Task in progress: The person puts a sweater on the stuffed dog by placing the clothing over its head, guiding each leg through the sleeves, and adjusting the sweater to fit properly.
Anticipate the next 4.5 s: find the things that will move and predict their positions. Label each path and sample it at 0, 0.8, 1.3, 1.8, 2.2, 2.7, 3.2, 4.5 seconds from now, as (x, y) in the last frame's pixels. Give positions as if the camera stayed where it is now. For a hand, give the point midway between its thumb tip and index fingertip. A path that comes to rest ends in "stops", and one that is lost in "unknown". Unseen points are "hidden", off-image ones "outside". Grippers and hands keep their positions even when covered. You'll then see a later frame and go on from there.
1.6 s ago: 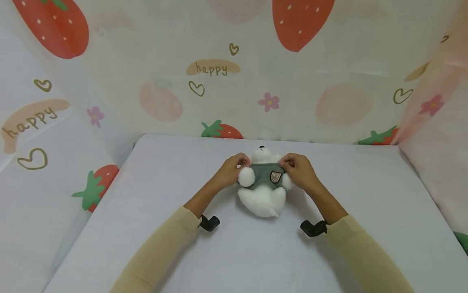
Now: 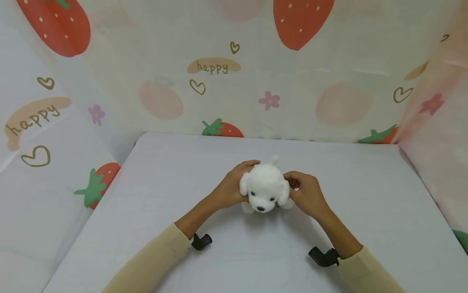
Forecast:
white stuffed dog: (265, 187) (267, 191) (268, 194) (268, 193) (267, 193) (270, 192) (272, 197) (273, 196)
small green sweater: (271, 186) (266, 170) (268, 172) (271, 170) (270, 171) (262, 171) (269, 174) (270, 173)
left hand: (256, 183) (255, 186) (256, 187) (252, 189) (250, 198) (255, 200) (254, 206) (260, 190)
right hand: (274, 180) (274, 169) (270, 172) (279, 169) (280, 196) (276, 206) (281, 211) (285, 185)

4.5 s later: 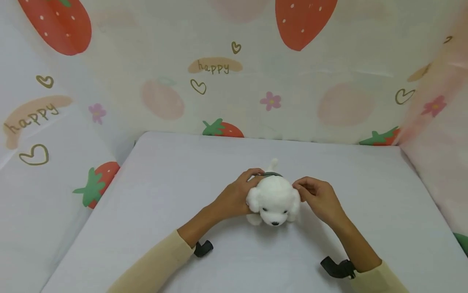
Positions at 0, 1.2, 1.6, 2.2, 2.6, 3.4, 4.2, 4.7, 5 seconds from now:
white stuffed dog: (273, 197) (272, 195) (272, 194) (271, 195) (272, 195) (269, 191) (267, 187) (268, 187) (268, 193)
small green sweater: (271, 174) (264, 174) (262, 174) (261, 175) (260, 176) (252, 203) (266, 205) (266, 205) (252, 207)
left hand: (260, 191) (258, 189) (254, 198) (246, 191) (249, 183) (246, 181) (253, 172) (252, 175) (252, 177)
right hand: (286, 186) (282, 206) (279, 201) (284, 204) (276, 172) (278, 178) (276, 177) (280, 180) (277, 182)

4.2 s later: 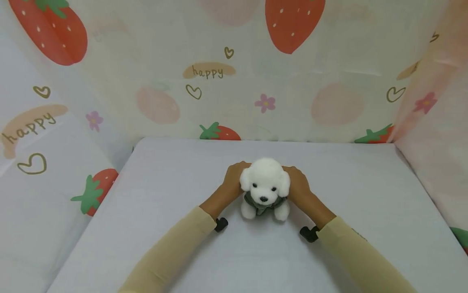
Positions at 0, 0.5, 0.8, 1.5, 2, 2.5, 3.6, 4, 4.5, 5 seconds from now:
white stuffed dog: (265, 189) (265, 188) (266, 195) (266, 196) (265, 196) (265, 196) (265, 199) (267, 196) (267, 201) (266, 202)
small green sweater: (263, 207) (263, 207) (249, 209) (251, 179) (251, 179) (253, 177) (264, 177) (257, 176) (265, 179) (262, 179)
left hand: (250, 174) (249, 177) (249, 179) (238, 185) (241, 194) (243, 193) (243, 197) (253, 205) (247, 208) (242, 208)
right hand: (273, 178) (276, 181) (274, 183) (282, 188) (278, 196) (278, 196) (278, 200) (271, 207) (280, 208) (278, 209)

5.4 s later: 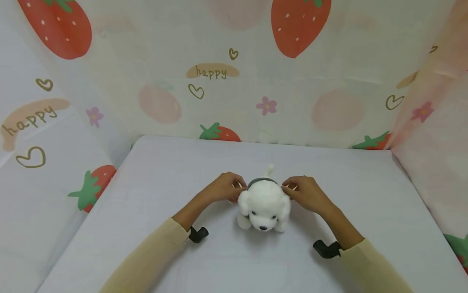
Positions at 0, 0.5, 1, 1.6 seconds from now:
small green sweater: (263, 180) (246, 210) (251, 182) hidden
right hand: (276, 186) (278, 186) (282, 196) unknown

